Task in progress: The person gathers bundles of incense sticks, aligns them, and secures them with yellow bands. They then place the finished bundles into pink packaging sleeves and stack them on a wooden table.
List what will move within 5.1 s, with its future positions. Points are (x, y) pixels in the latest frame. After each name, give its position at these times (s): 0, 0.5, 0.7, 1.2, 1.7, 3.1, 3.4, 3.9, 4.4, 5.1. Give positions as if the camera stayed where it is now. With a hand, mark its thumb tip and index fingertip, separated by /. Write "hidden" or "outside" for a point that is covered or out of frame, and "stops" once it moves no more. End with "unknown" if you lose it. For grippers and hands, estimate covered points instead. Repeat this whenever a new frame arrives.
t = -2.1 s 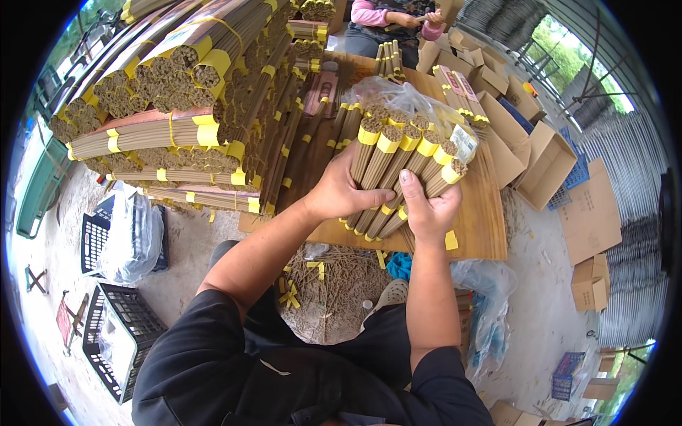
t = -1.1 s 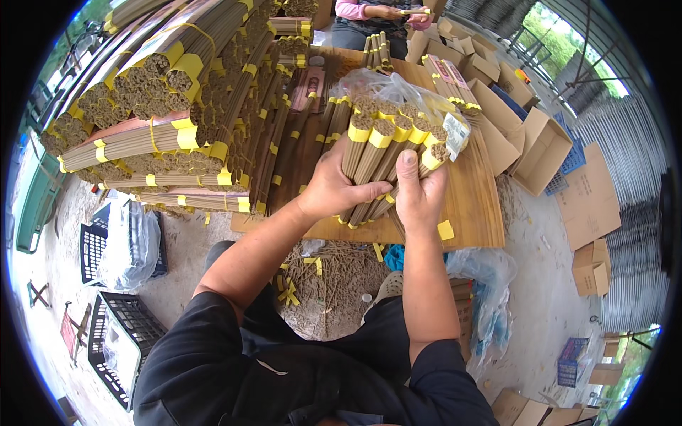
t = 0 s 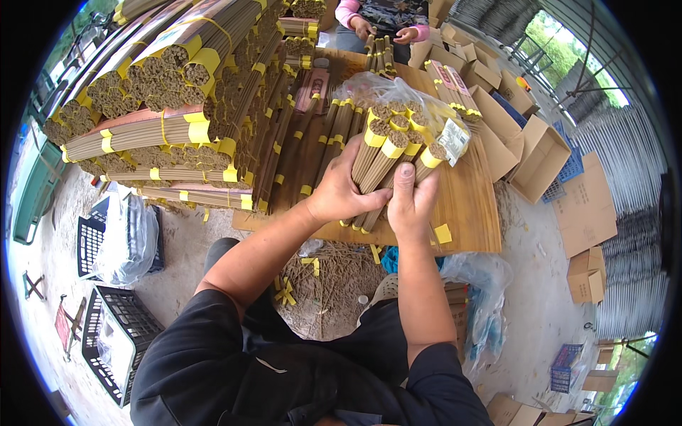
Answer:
left hand: (391, 197)/(374, 132) (392, 189)/(376, 132) (384, 181)/(370, 136) (391, 178)/(378, 133) (386, 222)/(387, 159) (402, 209)/(383, 132) (401, 210)/(387, 127) (397, 187)/(376, 134) (391, 169)/(377, 123) (381, 153)/(383, 114)
right hand: (404, 164)/(415, 141) (407, 150)/(420, 137) (413, 146)/(418, 134) (409, 160)/(419, 146) (413, 154)/(431, 117) (393, 177)/(434, 123) (395, 181)/(446, 114) (393, 167)/(435, 122) (400, 153)/(442, 125) (389, 155)/(449, 111)

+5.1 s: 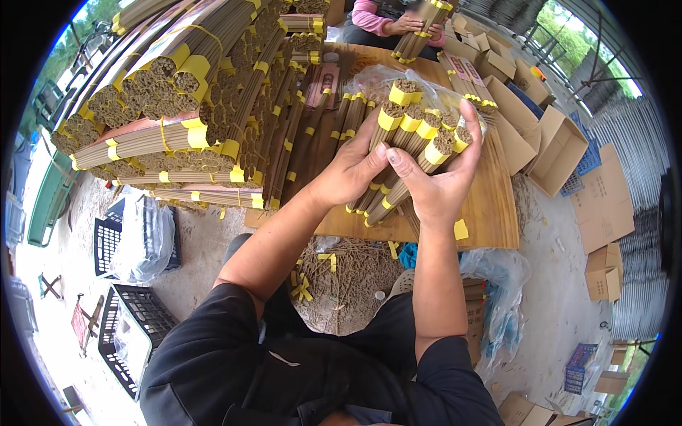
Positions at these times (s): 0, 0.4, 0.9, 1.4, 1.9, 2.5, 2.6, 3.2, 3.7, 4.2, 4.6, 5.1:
bunch of yellow-banded incense bundles: (407, 147) (406, 154) (411, 158) (409, 150) (412, 154) (416, 154) (416, 155) (410, 155) (415, 160) stops
left hand: (390, 148)/(392, 108) (392, 152)/(398, 106) (391, 152)/(388, 101) (386, 154)/(390, 117) (390, 160)/(400, 132) (391, 173)/(402, 141) (391, 173)/(402, 141) (386, 172)/(400, 135) (387, 179)/(405, 143) (417, 194)/(413, 135) (416, 195)/(415, 145) (414, 200)/(412, 141)
right hand: (398, 150)/(460, 102) (401, 147)/(469, 99) (429, 147)/(495, 105) (412, 149)/(473, 101) (417, 150)/(481, 104) (422, 154)/(488, 110) (421, 154)/(485, 109) (418, 150)/(484, 106) (425, 148)/(484, 107) (412, 161)/(473, 115) (415, 160)/(476, 118) (451, 178)/(475, 131)

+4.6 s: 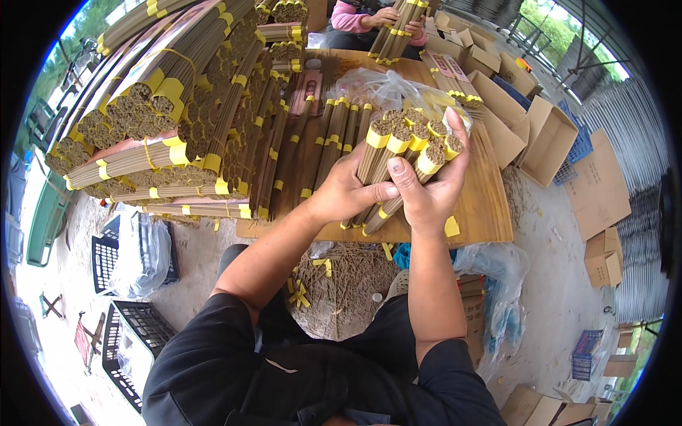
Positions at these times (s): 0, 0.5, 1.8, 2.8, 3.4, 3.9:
left hand: (399, 194)/(395, 145) (396, 199)/(392, 141) (387, 201)/(389, 135) (399, 210)/(394, 147) (396, 207)/(392, 149) (402, 216)/(388, 140)
right hand: (393, 160)/(453, 113) (428, 175)/(453, 126) (420, 161)/(431, 145) (476, 139)/(468, 131) (451, 133)/(425, 111) (391, 163)/(423, 103)

